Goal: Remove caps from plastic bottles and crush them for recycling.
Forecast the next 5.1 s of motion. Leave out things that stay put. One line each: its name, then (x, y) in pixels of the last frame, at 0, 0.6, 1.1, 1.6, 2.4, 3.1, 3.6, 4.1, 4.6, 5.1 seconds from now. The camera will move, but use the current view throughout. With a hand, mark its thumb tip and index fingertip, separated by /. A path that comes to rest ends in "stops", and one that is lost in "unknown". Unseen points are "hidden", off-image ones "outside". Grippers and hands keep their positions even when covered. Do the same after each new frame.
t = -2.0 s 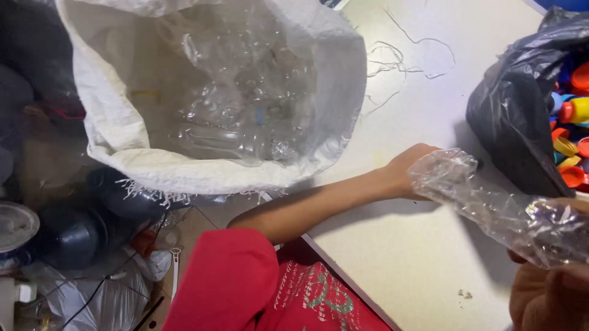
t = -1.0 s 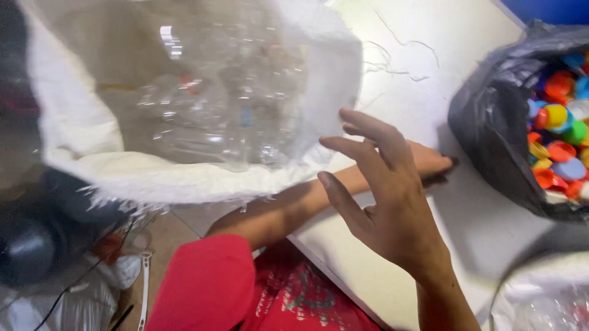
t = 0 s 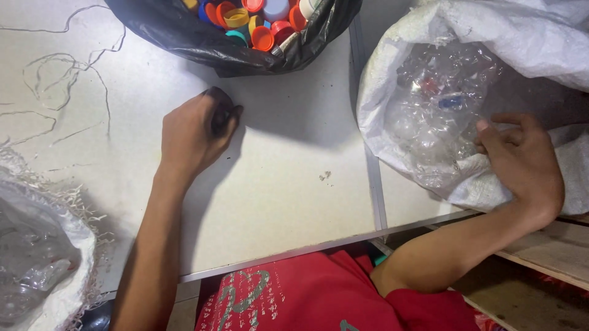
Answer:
small clear bottle with red neck ring: hidden hidden (517, 163) (313, 154) (280, 166) (283, 173) (247, 157) (310, 217) (324, 210) (281, 165)
red bottle cap: hidden hidden hidden (381, 122) (331, 117) (466, 26) hidden hidden hidden hidden
left hand: (237, 118)/(222, 112) (237, 115)/(223, 111) (241, 119)/(226, 113) (248, 156)/(282, 137) (267, 157)/(307, 176) (265, 166)/(308, 199) (229, 148)/(302, 154) (282, 257)/(319, 252) (338, 233)/(319, 244) (244, 169)/(236, 163)
right hand: (489, 121)/(505, 119) (441, 140)/(479, 109) (540, 138)/(547, 139) (318, 145)/(331, 126) (321, 120)/(327, 116) (440, 68)/outside (301, 114)/(273, 32) (352, 139)/(329, 181) (370, 121)/(372, 184) (323, 115)/(308, 150)

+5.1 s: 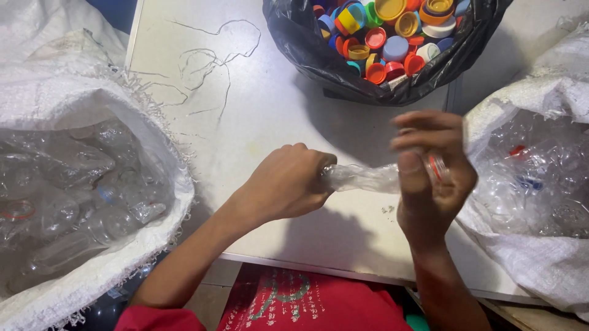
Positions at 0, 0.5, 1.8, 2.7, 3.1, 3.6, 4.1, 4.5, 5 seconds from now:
small clear bottle with red neck ring: (373, 178) (309, 224) (307, 218) (354, 117) (234, 171) outside outside outside hidden
frayed white woven sack of crushed bottles: (78, 193) (78, 193) (78, 193) (78, 193) (78, 193) (78, 193) (78, 193) (78, 193) (59, 201)
left hand: (330, 173)/(323, 166) (315, 258)/(301, 255) (327, 186)/(326, 167) (309, 111)/(304, 75) (295, 94)/(289, 83) (290, 94)/(288, 86) (289, 97)/(289, 88) (260, 275)/(258, 242) outside
right hand: (444, 145)/(411, 171) (307, 244)/(307, 199) (317, 196)/(315, 251) (376, 159)/(379, 118) (278, 168)/(288, 133) outside (42, 245)/outside (121, 229)/(74, 208) (20, 290)/outside

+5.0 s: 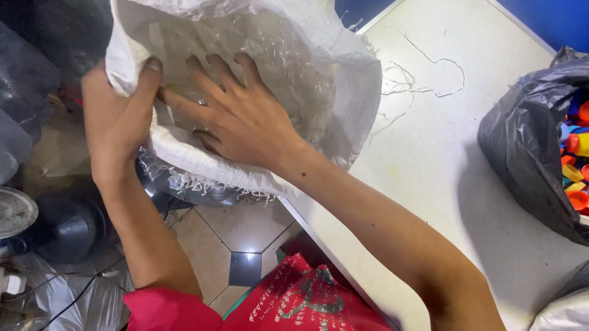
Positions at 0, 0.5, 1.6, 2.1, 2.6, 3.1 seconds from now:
frayed white woven sack of crushed bottles: (244, 92) (243, 91) (222, 95) (228, 88) (248, 93) (235, 77)
left hand: (163, 66)/(134, 45) (122, 77)/(118, 58) (81, 83)/(86, 78) (102, 63)/(89, 45) (154, 84)/(132, 53) (128, 46)/(110, 30)
right hand: (195, 134)/(164, 91) (191, 91)/(218, 67) (373, 53)/(387, 6) (301, 27)/outside (377, 22)/outside (369, 63)/(370, 48)

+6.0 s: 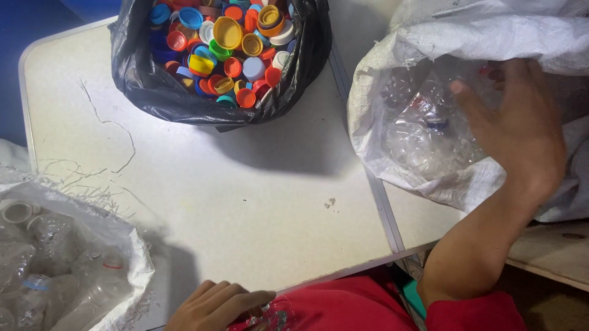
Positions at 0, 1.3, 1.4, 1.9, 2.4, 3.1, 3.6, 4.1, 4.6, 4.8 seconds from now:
wide clear plastic bottle: hidden (263, 218) (252, 224) (253, 242) (259, 266) (249, 233) (272, 218) (261, 235) (263, 234) (282, 221)
white and blue bottle cap: hidden (309, 152) (311, 160) (311, 224) (312, 210) (347, 188) (488, 174) hidden hidden hidden
left hand: (262, 330)/(265, 304) (273, 258)/(228, 215) (260, 254)/(209, 229) (261, 249)/(205, 245) (217, 302)/(235, 241) (184, 257)/(234, 233) (260, 287)/(270, 223) (270, 291)/(278, 230) (277, 289)/(286, 236) (291, 265)/(260, 216)
right hand: (451, 92)/(486, 82) (293, 247)/(285, 142) (311, 215)/(294, 144) (302, 245)/(299, 193) (320, 232)/(295, 188) (343, 225)/(339, 172) (342, 120)/(385, 60) (254, 224)/(234, 147) (237, 221)/(236, 171) (250, 191)/(257, 164)

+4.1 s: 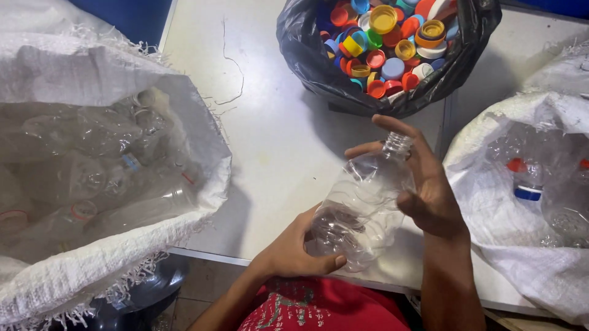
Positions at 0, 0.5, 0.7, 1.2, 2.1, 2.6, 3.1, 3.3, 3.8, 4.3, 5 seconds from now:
wide clear plastic bottle: (361, 207) (353, 208) (361, 207) (360, 216) (349, 213) (349, 204) (353, 203) (351, 205) (350, 201) (347, 205) (330, 207)
left hand: (341, 260)/(354, 214) (346, 261)/(356, 223) (360, 249)/(336, 195) (370, 264)/(367, 227) (348, 243)/(336, 212) (342, 240)/(331, 209) (340, 239)/(318, 179) (341, 241)/(313, 174) (337, 237)/(314, 179) (336, 236)/(316, 177) (328, 252)/(303, 192)
right hand: (403, 189)/(379, 120) (358, 183)/(353, 143) (353, 167)/(355, 148) (344, 180)/(344, 171) (342, 174)/(365, 196) (352, 165)/(373, 189) (382, 188)/(373, 207) (330, 176)/(338, 196) (420, 202)/(395, 197) (356, 160)/(370, 189) (370, 171)/(375, 190)

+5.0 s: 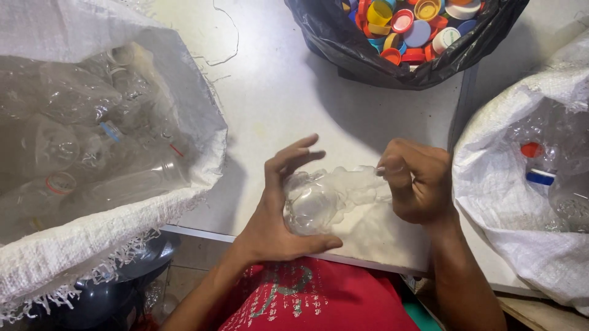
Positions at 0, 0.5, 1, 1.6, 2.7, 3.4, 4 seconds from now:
wide clear plastic bottle: (339, 193) (389, 188) (341, 189) (352, 260) (340, 156) (188, 198) outside
left hand: (335, 242)/(311, 176) (386, 280)/(373, 197) (324, 208)/(303, 132) (338, 324)/(330, 263) (307, 89)/(313, 116) (338, 102)/(344, 113) (339, 105)/(341, 104)
right hand: (387, 155)/(384, 174) (455, 128)/(402, 144) (412, 164)/(396, 164) (384, 305)/(333, 207) (377, 209)/(368, 136) (248, 213)/(246, 163) (38, 168)/outside

